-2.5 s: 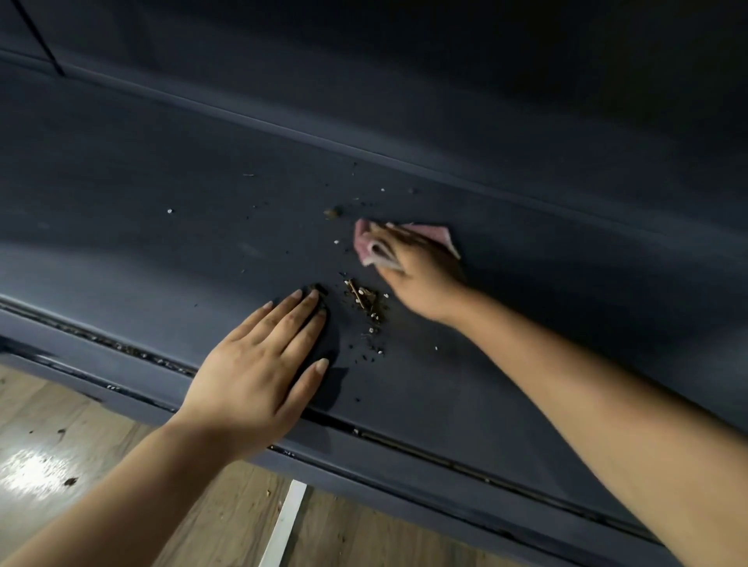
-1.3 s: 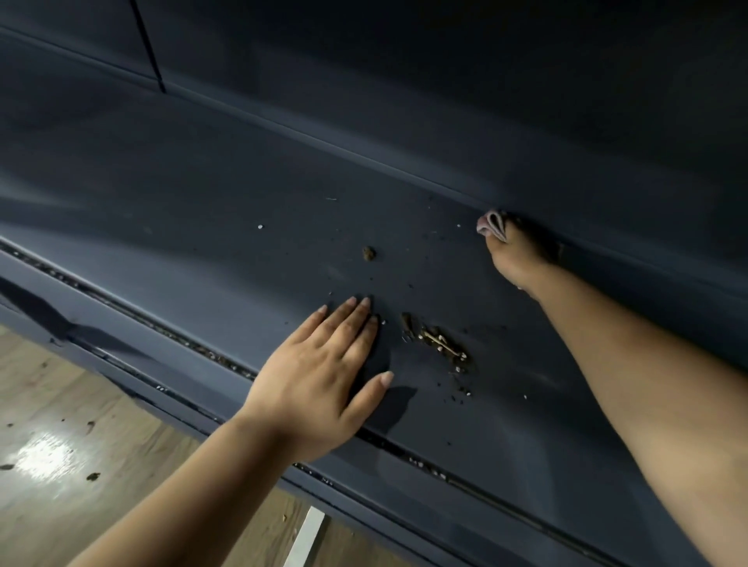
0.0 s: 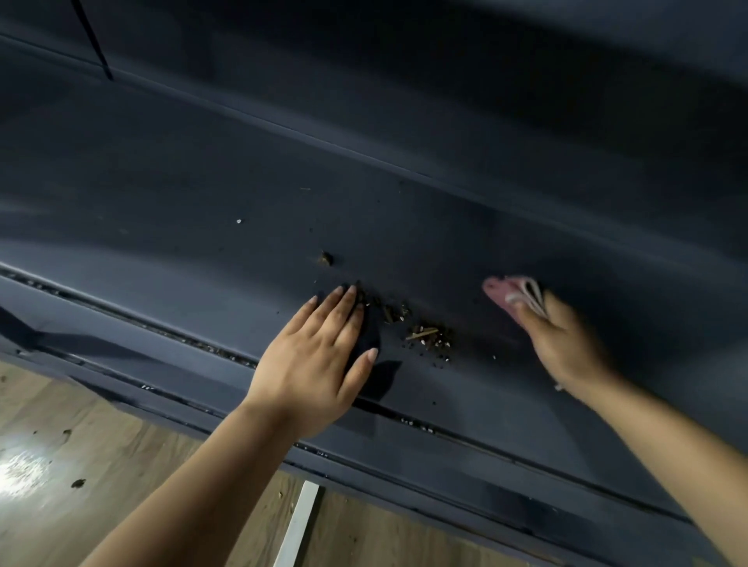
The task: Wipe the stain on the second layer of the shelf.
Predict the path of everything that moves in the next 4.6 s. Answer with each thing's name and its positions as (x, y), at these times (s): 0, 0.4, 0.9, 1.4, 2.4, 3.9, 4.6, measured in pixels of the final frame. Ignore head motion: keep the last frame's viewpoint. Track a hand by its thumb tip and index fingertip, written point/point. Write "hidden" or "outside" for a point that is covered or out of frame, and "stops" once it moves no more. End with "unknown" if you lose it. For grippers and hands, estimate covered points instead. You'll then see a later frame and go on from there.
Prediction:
pink cleaning cloth: (517, 296) (410, 300) (555, 349) (461, 328) (512, 312) (300, 241) (248, 232)
pile of dirt and debris: (418, 331) (384, 317) (380, 312) (380, 312) (380, 312) (297, 274) (243, 266)
left hand: (368, 339)/(341, 307) (370, 337)/(340, 306) (363, 342)/(336, 308) (326, 339)/(314, 305) (258, 316)/(249, 279) (258, 310)/(252, 275) (201, 297)/(198, 258)
right hand: (505, 291)/(493, 281) (402, 300)/(407, 280) (542, 344)/(539, 347) (446, 329)/(458, 321) (500, 310)/(510, 308) (294, 248)/(304, 244) (241, 235)/(257, 225)

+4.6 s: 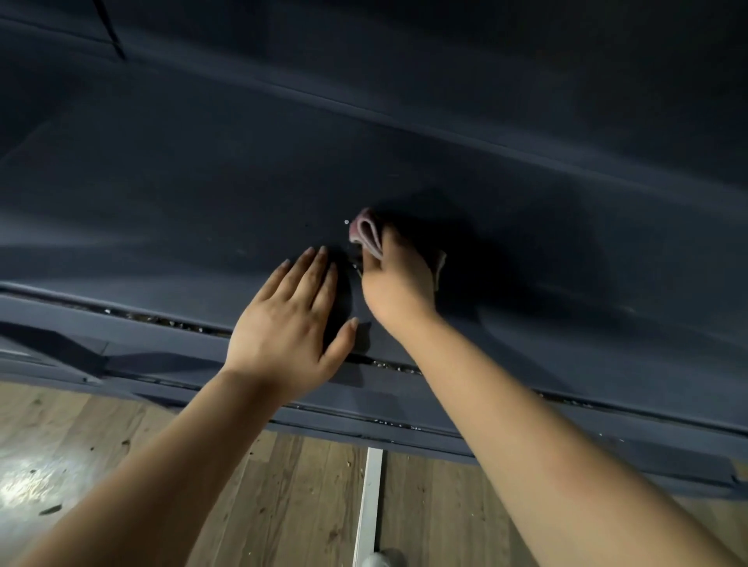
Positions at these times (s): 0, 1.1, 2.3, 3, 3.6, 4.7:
pink cleaning cloth: (368, 234) (369, 216) (486, 191) (513, 165) (438, 162) (404, 234)
left hand: (348, 311)/(317, 267) (351, 303)/(304, 253) (422, 289)/(387, 228) (468, 293)/(431, 260) (467, 295)/(431, 258) (288, 291)/(254, 262)
right hand: (368, 240)/(371, 224) (368, 227)/(359, 204) (490, 210)/(490, 180) (508, 164)/(505, 165) (430, 167)/(424, 158) (398, 238)/(401, 227)

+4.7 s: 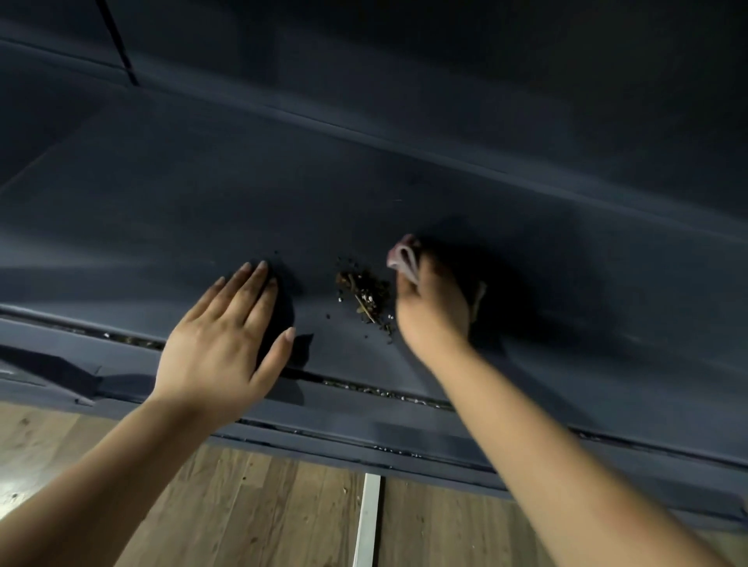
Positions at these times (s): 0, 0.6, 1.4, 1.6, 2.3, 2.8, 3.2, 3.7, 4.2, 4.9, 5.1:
pink cleaning cloth: (408, 260) (424, 228) (453, 183) (406, 173) (456, 254) (437, 307) (302, 264) (351, 234) (210, 246) (257, 272) (165, 242)
pile of dirt and debris: (367, 297) (367, 297) (367, 297) (367, 297) (367, 297) (367, 297) (274, 285) (223, 267) (184, 285) (189, 281) (99, 271)
left hand: (291, 317)/(257, 285) (289, 324)/(262, 284) (291, 319)/(263, 284) (289, 323)/(263, 283) (287, 320)/(259, 286) (138, 320)/(142, 289) (139, 320)/(152, 286) (139, 322)/(154, 285) (140, 318)/(155, 286) (81, 305)/(91, 273) (82, 305)/(95, 273)
right hand: (403, 263)/(405, 252) (419, 235)/(422, 230) (443, 184)/(445, 184) (396, 177)/(396, 179) (445, 254)/(439, 246) (425, 310)/(431, 312) (290, 268)/(302, 259) (340, 230)/(348, 234) (196, 246)/(198, 240) (244, 280)/(251, 283) (151, 255)/(155, 248)

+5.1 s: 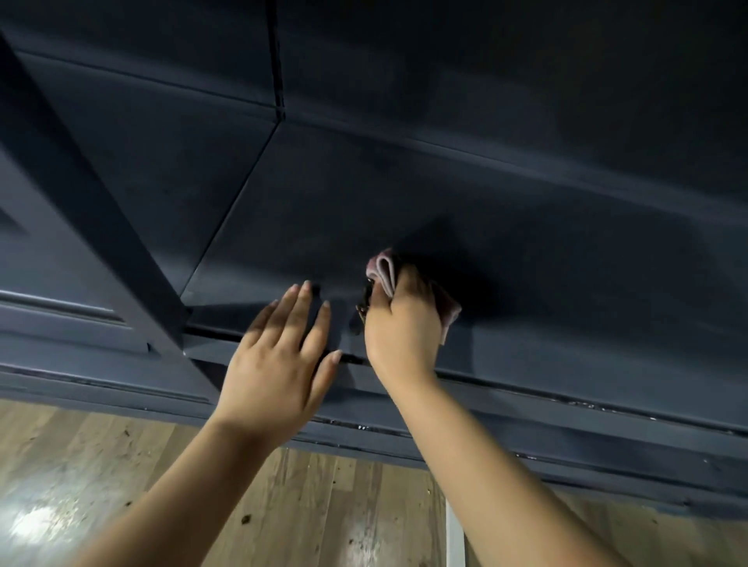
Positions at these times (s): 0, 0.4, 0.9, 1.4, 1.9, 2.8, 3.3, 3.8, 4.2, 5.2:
pink cleaning cloth: (389, 276) (431, 245) (361, 272) (471, 276) (344, 266) (326, 245) (309, 249) (256, 192) (290, 256) (344, 247)
pile of dirt and debris: (365, 306) (370, 307) (370, 307) (370, 307) (319, 310) stops
left hand: (337, 336)/(310, 303) (293, 322)/(266, 289) (287, 330)/(265, 293) (289, 325)/(266, 287) (288, 325)/(263, 296) (289, 328)/(261, 294) (288, 350)/(256, 309) (289, 353)/(260, 302) (289, 353)/(260, 302) (291, 348)/(257, 307)
right hand: (378, 288)/(379, 281) (409, 236)/(405, 234) (351, 276)/(342, 266) (465, 273)/(441, 273) (330, 266)/(331, 268) (310, 250)/(303, 243) (300, 267)/(284, 256) (244, 201)/(234, 200) (289, 262)/(271, 270) (336, 255)/(327, 249)

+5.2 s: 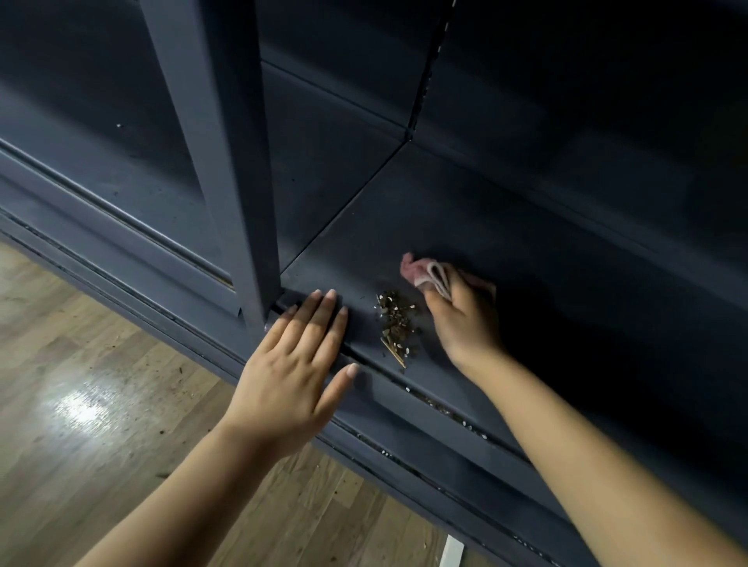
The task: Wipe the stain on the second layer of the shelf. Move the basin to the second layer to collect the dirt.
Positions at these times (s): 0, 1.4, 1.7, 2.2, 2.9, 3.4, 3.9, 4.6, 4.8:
pink cleaning cloth: (431, 276) hidden hidden hidden hidden hidden hidden (481, 363) (480, 317)
purple plastic basin: hidden hidden hidden hidden hidden hidden hidden outside (307, 551)

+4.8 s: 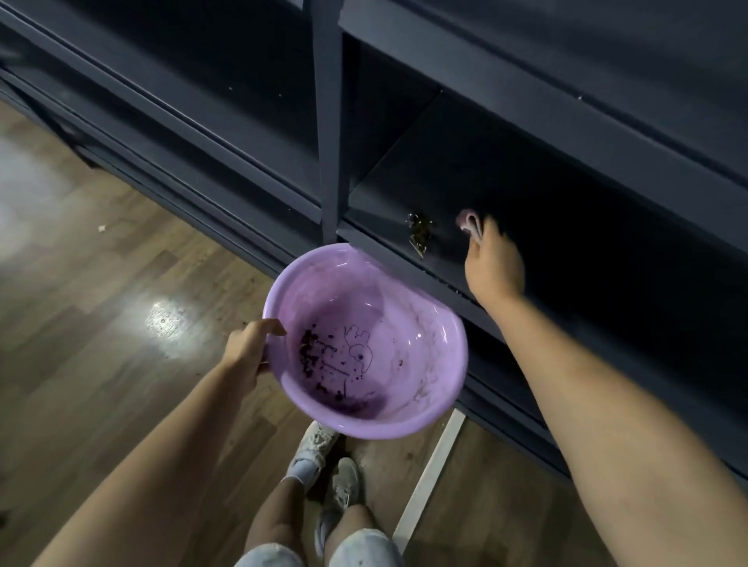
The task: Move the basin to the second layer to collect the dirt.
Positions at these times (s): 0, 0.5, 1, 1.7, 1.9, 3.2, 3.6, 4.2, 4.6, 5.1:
pink cleaning cloth: (471, 226) (432, 201) (403, 263) (444, 244) (408, 271) (397, 305) (426, 345) (504, 392) (630, 414) (650, 356)
purple plastic basin: (365, 341) (388, 331) (390, 323) (396, 324) (399, 325) (417, 344) (419, 373) (389, 463) (423, 358) (508, 272)
pile of dirt and debris: (420, 233) (420, 233) (388, 302) (389, 321) (386, 325) (386, 354) (395, 385) (377, 466) (395, 373) (476, 299)
left hand: (284, 335)/(279, 333) (307, 314)/(309, 316) (317, 303)/(320, 305) (320, 306)/(322, 308) (323, 306)/(324, 307) (340, 328)/(340, 325) (339, 365)/(336, 359) (295, 404)/(300, 394) (311, 333)/(315, 330) (420, 278)/(418, 282)
right hand: (475, 238)/(480, 220) (425, 206)/(432, 200) (398, 271)/(383, 268) (443, 245)/(437, 248) (402, 276)/(393, 272) (411, 313)/(398, 279) (438, 356)/(430, 319) (499, 413)/(493, 364) (594, 406)/(621, 337) (624, 352)/(631, 287)

